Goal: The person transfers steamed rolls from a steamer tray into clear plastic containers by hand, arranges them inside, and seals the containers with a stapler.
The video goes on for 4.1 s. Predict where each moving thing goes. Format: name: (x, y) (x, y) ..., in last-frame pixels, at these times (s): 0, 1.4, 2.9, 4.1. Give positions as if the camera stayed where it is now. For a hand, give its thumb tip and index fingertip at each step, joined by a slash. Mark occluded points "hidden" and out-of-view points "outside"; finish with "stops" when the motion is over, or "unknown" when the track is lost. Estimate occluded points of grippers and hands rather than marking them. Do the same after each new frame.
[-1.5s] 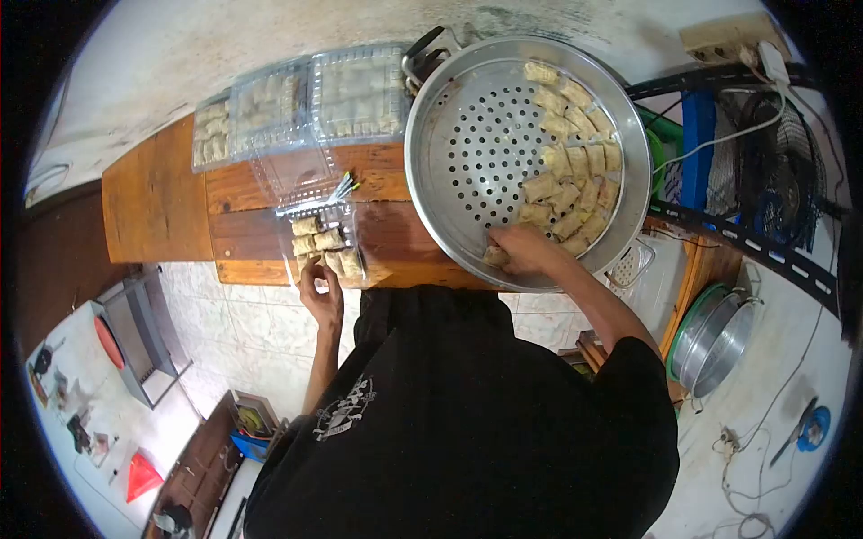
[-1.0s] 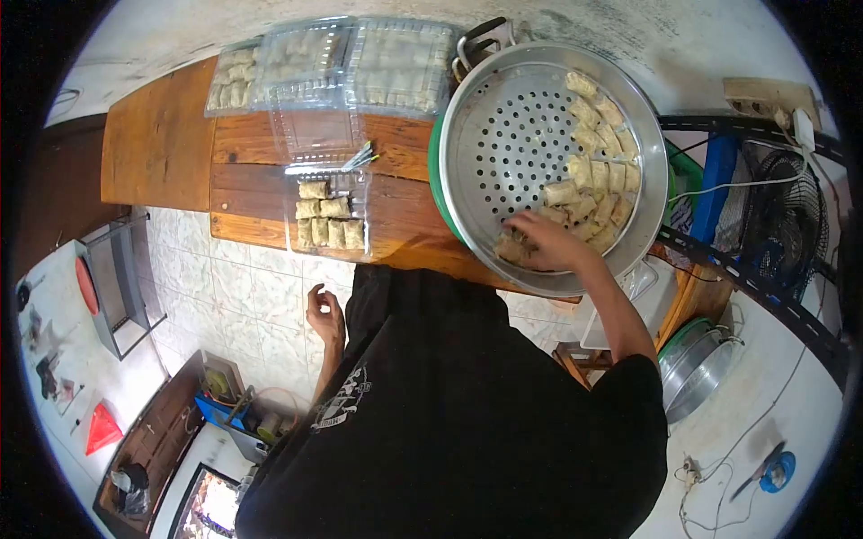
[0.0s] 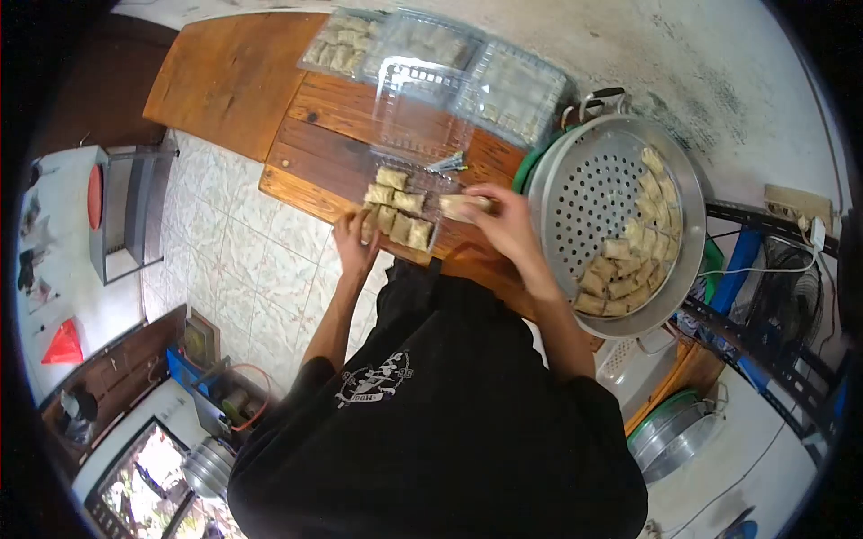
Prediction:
steamed roll: (591, 303) (606, 274) (407, 184) hidden
left hand: (377, 228)/(369, 211) (566, 237)/(579, 212) (399, 203)/(408, 172) (481, 256)/(471, 224)
right hand: (467, 207)/(472, 194) (587, 282)/(606, 259) (412, 203)/(427, 177) (679, 318)/(684, 310)

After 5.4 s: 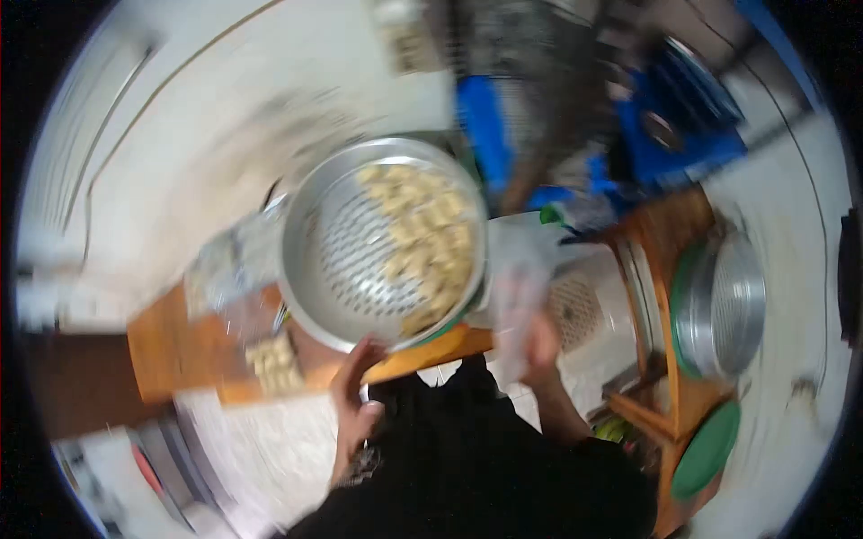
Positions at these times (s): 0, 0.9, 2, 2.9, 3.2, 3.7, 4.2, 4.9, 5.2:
thin clear plastic sheet: (519, 290) (264, 356) stops
pair of steamed rolls: hidden hidden (385, 249) (315, 280) (278, 306) (228, 357) (228, 385) (254, 386) (264, 387)
steamed roll: hidden (381, 327) (409, 304) (359, 294) (314, 305) (249, 359) (264, 375) (274, 385) (286, 381)
left hand: (374, 396)/(364, 346) (251, 363)/(237, 358) (387, 271)/(398, 248) (315, 299)/(312, 280) (287, 325)/(279, 306) (239, 368)/(232, 358) (236, 385)/(228, 372) (261, 393)/(257, 372) (263, 397)/(262, 379)
right hand: (506, 333)/(510, 297) (277, 380)/(276, 370) (389, 329)/(399, 303) (354, 286)/(356, 283) (301, 315)/(305, 305) (244, 363)/(246, 350) (262, 380)/(269, 367) (272, 390)/(276, 378) (284, 384)/(289, 377)

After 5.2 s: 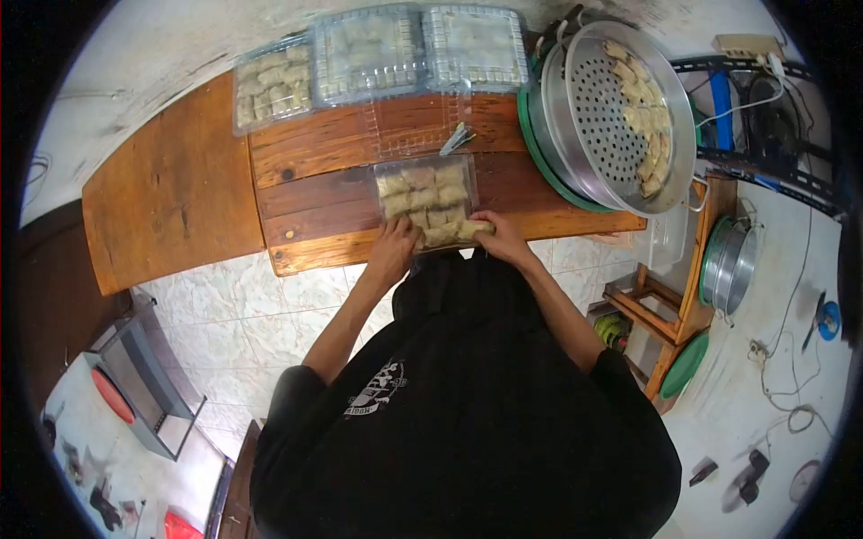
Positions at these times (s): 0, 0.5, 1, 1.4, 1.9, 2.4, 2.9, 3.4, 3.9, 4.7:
steamed roll: (473, 229) (469, 228) (460, 232) (447, 236) (447, 236) (447, 236) (447, 236) (447, 236) hidden hidden
steamed roll: hidden hidden hidden hidden (633, 168) (633, 166) (620, 177) (563, 177) (395, 219) hidden
steamed roll: hidden hidden hidden hidden (638, 185) (644, 175) (647, 177) (644, 166) (427, 213) hidden
left hand: (411, 253)/(420, 225) (437, 245)/(443, 218) (436, 242)/(440, 215) (434, 241)/(434, 212) (437, 242)/(433, 210) (656, 181)/(667, 161) (641, 178)/(653, 160) (615, 181)/(614, 150) (404, 228)/(408, 206) (452, 207)/(448, 184)
right hand: (474, 234)/(473, 223) (478, 233)/(479, 215) (472, 237)/(471, 224) (467, 248)/(465, 237) (485, 235)/(481, 233) (652, 186)/(653, 178) (651, 185)/(658, 170) (670, 174)/(660, 152) (432, 225)/(439, 201) (646, 166)/(648, 156)

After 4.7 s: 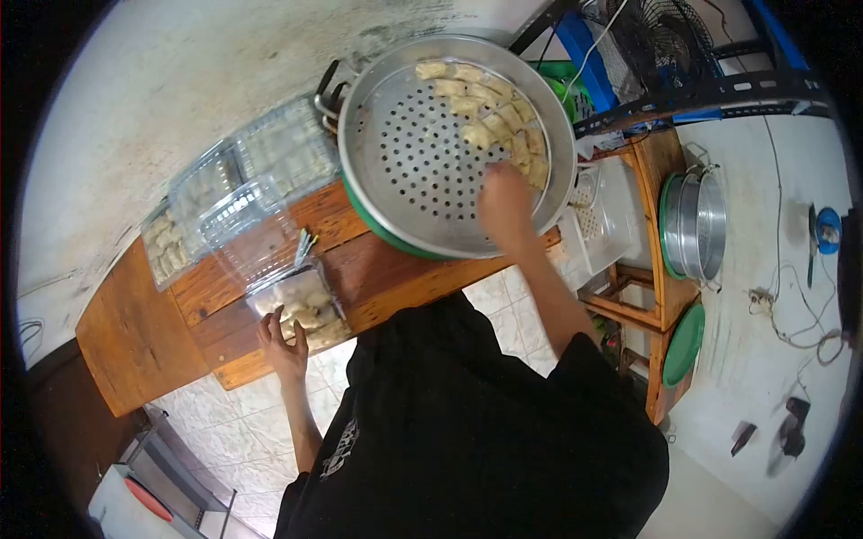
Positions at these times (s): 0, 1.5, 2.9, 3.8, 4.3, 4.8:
steamed roll: (512, 179) (317, 318) hidden hidden hidden hidden
left hand: (296, 322)/(283, 305) (303, 332)/(290, 317) (493, 145)/(480, 120) (504, 153)/(490, 120) (496, 144)/(491, 109) (482, 156)/(475, 126)
right hand: (480, 196)/(480, 182) (319, 324)/(335, 316) (525, 166)/(518, 132) (521, 139)/(499, 117) (517, 139)/(497, 107) (524, 140)/(498, 111)

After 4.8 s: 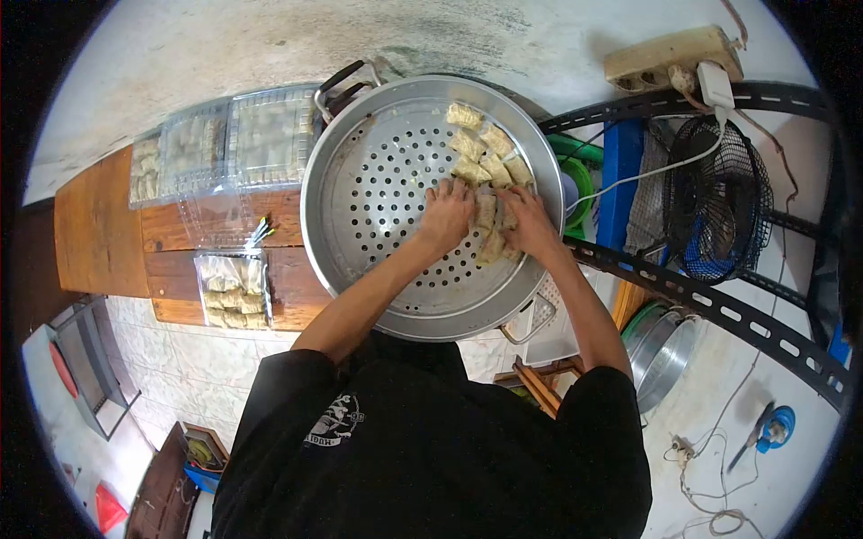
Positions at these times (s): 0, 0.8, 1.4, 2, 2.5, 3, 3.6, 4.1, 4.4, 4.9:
clear plastic clamshell container: (233, 290) (233, 290) (233, 290) (233, 290) (233, 290) (233, 292) (240, 286) (236, 283) (232, 282) (228, 269)
small metal stapler: (259, 232) (259, 232) (259, 232) (259, 232) (259, 232) (262, 227) (279, 340) (275, 327) (278, 307) (239, 321)
bunch of steamed rolls: (488, 210) (491, 206) (481, 208) (206, 296) (199, 283) hidden hidden hidden hidden hidden
left hand: (459, 227)/(469, 193) (474, 229)/(476, 198) (471, 222)/(474, 203) (226, 307)/(208, 271) (207, 282)/(202, 256) (225, 322)/(224, 283) (259, 338)/(277, 309) (259, 337)/(276, 309) (260, 324)/(276, 296) (232, 305)/(244, 290)
right hand: (511, 231)/(499, 190) (500, 228)/(493, 191) (479, 226)/(476, 188) (233, 302)/(210, 266) (225, 290)/(223, 262) (247, 220)/(268, 225) (268, 338)/(282, 332) (263, 332)/(277, 327) (268, 311)/(282, 306) (226, 322)/(238, 320)

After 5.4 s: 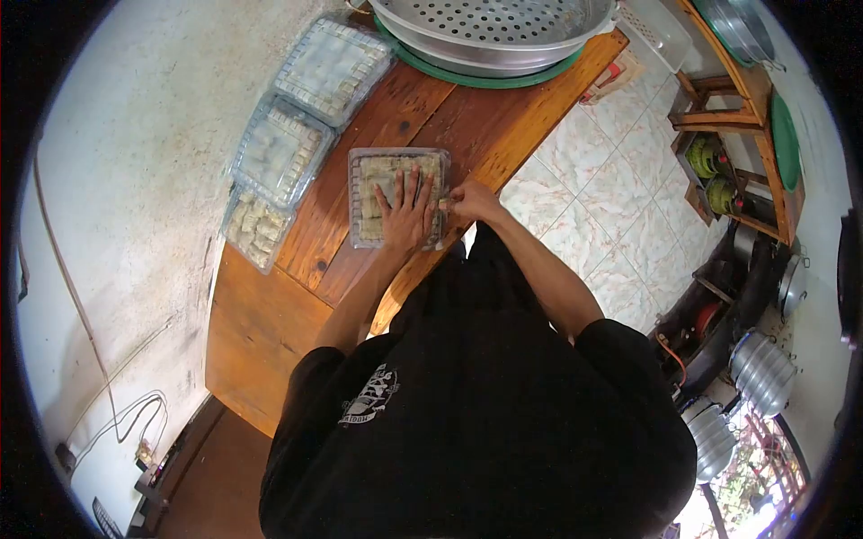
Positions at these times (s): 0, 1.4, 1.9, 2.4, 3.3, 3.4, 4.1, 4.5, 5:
clear plastic clamshell container: (398, 198) (363, 220) (358, 224) (382, 245) stops
small metal stapler: (449, 203) (399, 187) (414, 190) (424, 204) (409, 194) (412, 200) (408, 197) (414, 211) (425, 234)
left hand: (431, 203)/(430, 174) (395, 219)/(381, 196) (353, 220)/(326, 204) (419, 225)/(383, 197) (426, 228)/(382, 195) (427, 228)/(382, 195) unknown
right hand: (440, 203)/(452, 200) (390, 193)/(403, 186) (402, 194)/(408, 192) (410, 207)/(421, 201) (401, 206)/(410, 193) (406, 211)/(416, 200) (400, 204)/(409, 194) (409, 215)/(415, 209) (418, 239)/(425, 229)

